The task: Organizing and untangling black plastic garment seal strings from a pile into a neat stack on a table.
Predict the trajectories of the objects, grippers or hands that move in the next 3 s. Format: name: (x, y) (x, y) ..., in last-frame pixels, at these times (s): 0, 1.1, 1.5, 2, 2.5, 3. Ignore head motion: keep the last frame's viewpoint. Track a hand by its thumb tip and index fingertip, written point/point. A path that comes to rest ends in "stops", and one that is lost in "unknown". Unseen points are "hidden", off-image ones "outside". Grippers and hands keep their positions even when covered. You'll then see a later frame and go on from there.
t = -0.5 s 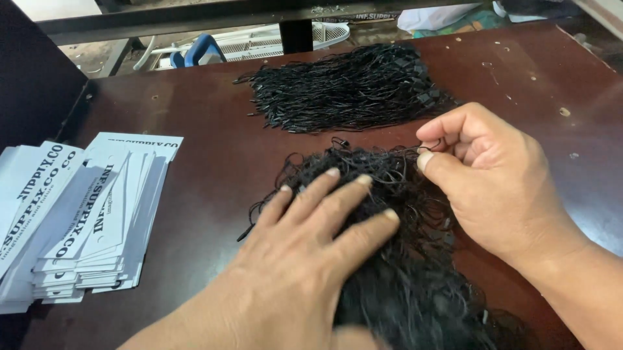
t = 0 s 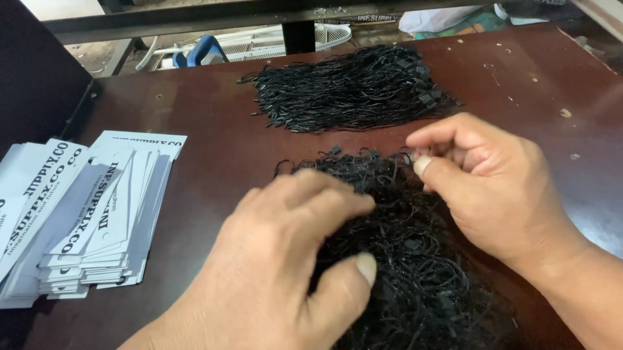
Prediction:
tangled pile of black seal strings: (375, 243) (353, 247) (317, 246) (310, 248) (304, 247) (304, 247)
black seal string: (408, 156) (423, 192) (424, 205) (426, 221) (423, 202) (439, 190)
left hand: (365, 265)/(372, 207) (341, 256)/(342, 194) (421, 244)/(407, 202) (359, 250)/(360, 235) (390, 188)/(381, 154) (390, 177)/(382, 145)
right hand: (424, 161)/(412, 149) (442, 192)/(442, 196) (424, 233)/(416, 218) (439, 227)/(439, 229) (435, 210)/(451, 218) (448, 168)/(454, 188)

